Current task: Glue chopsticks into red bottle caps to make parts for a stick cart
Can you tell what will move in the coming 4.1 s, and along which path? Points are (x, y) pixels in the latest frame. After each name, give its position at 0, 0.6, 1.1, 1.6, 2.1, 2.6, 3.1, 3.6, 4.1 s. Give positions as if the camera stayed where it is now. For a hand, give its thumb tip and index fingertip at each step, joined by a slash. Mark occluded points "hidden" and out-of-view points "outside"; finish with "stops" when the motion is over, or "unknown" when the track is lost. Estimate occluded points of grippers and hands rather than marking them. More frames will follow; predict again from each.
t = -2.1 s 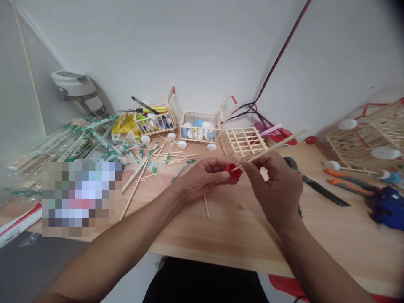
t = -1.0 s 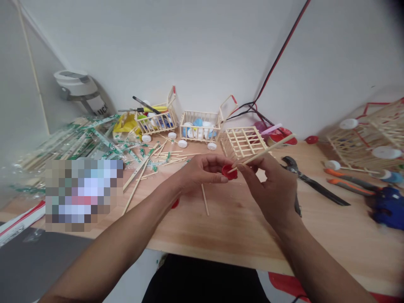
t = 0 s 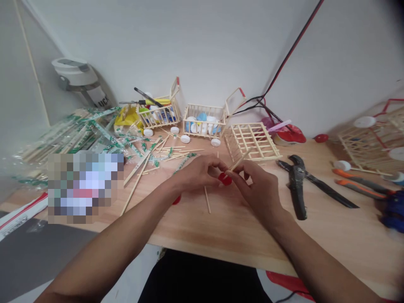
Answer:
wooden chopstick: (239, 162) (233, 165) (231, 166) stops
left hand: (222, 184)/(227, 176) (221, 186)/(225, 178) (221, 186)/(222, 179) (222, 162)/(227, 158) (231, 168)/(232, 171) stops
right hand: (230, 172)/(233, 177) (226, 174)/(229, 178) (224, 175)/(229, 179) (224, 175)/(228, 179) (225, 175)/(230, 180) (226, 177)/(227, 179) stops

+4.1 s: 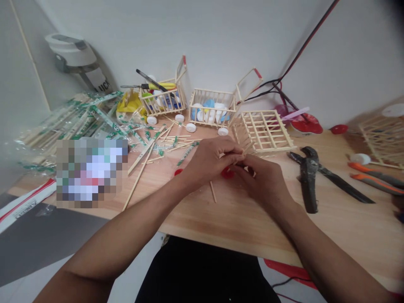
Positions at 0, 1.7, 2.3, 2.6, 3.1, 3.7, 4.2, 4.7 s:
right hand: (234, 166)/(233, 170) (370, 138)/(343, 120) (255, 159)/(261, 132) (257, 157)/(258, 141) (259, 157)/(257, 140) (258, 157)/(255, 137) (260, 157)/(256, 135) (259, 157)/(257, 134)

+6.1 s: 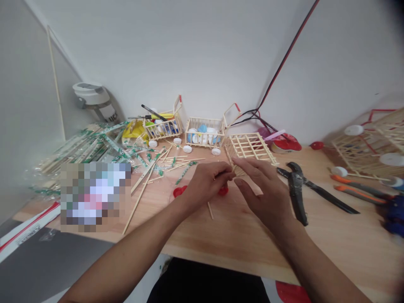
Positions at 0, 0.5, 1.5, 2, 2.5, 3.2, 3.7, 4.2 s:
right hand: (238, 179)/(235, 160) (237, 179)/(234, 160) (239, 179)/(234, 158) (238, 179)/(235, 158) (245, 177)/(250, 151) (241, 177)/(238, 160) (241, 177)/(241, 156) (242, 176)/(242, 155)

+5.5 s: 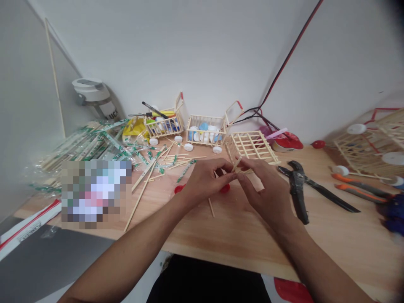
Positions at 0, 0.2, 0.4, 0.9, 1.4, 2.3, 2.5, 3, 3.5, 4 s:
red bottle cap: (224, 188) (224, 188) (224, 187) (212, 179) (212, 179) (207, 179) (207, 179) (207, 180) (209, 177) (211, 159)
wooden chopstick: (234, 169) (234, 169) (234, 169) (238, 175) (238, 175) (215, 161) (215, 159) (216, 159) (218, 157) (217, 139)
left hand: (240, 175)/(236, 176) (241, 176)/(235, 175) (240, 172)/(235, 171) (214, 141)/(215, 155) (214, 144)/(217, 159) (200, 137)/(210, 150) (202, 141)/(209, 150) (174, 132)/(175, 139) (141, 140)/(125, 122) (149, 178)/(156, 166)
right hand: (239, 174)/(238, 161) (239, 174)/(238, 161) (239, 174)/(238, 160) (266, 167)/(249, 152) (241, 173)/(235, 158) (212, 167)/(214, 159) (211, 164)/(213, 164) (212, 164)/(214, 168) (213, 161)/(218, 167) (215, 142)/(217, 148)

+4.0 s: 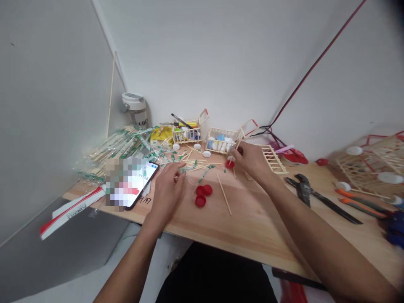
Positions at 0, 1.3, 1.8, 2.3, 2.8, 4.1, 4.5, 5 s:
red bottle cap: (208, 190) (208, 190) (208, 190) (220, 186) (243, 197) stops
left hand: (182, 174)/(187, 165) (196, 186)/(200, 181) (210, 195)/(208, 188) (226, 190)/(222, 186) (240, 189)/(240, 193) (227, 146)/(223, 142) (233, 145)/(231, 150) (237, 147)/(233, 154)
right hand: (234, 150)/(235, 155) (236, 151)/(236, 154) (246, 167)/(245, 166) (238, 195)/(232, 185) (250, 193)/(254, 201) (265, 184)/(265, 198) (261, 185)/(264, 199) (257, 185)/(264, 201)

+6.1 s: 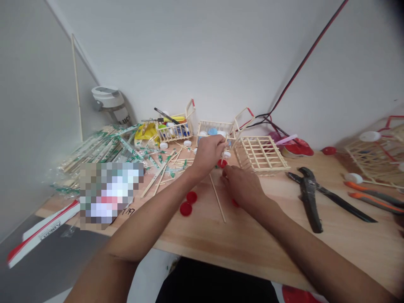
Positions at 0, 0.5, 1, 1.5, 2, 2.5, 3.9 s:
red bottle cap: (222, 163) (222, 164) (221, 164) (222, 163) (223, 169) (224, 176) (222, 183)
wooden chopstick: (224, 150) (223, 150) (223, 155) (225, 151) (224, 151) (230, 157) (227, 161)
left hand: (226, 144)/(222, 152) (225, 143)/(222, 152) (225, 143)/(226, 150) (227, 145)/(224, 154) (227, 146)/(224, 154) (228, 157)/(224, 168) (224, 162)/(223, 171)
right hand: (226, 174)/(226, 175) (254, 191)/(257, 199) (212, 123)/(209, 109) (223, 167)/(228, 163) (222, 165)/(225, 164) (222, 177)/(223, 178) (223, 185)/(224, 182)

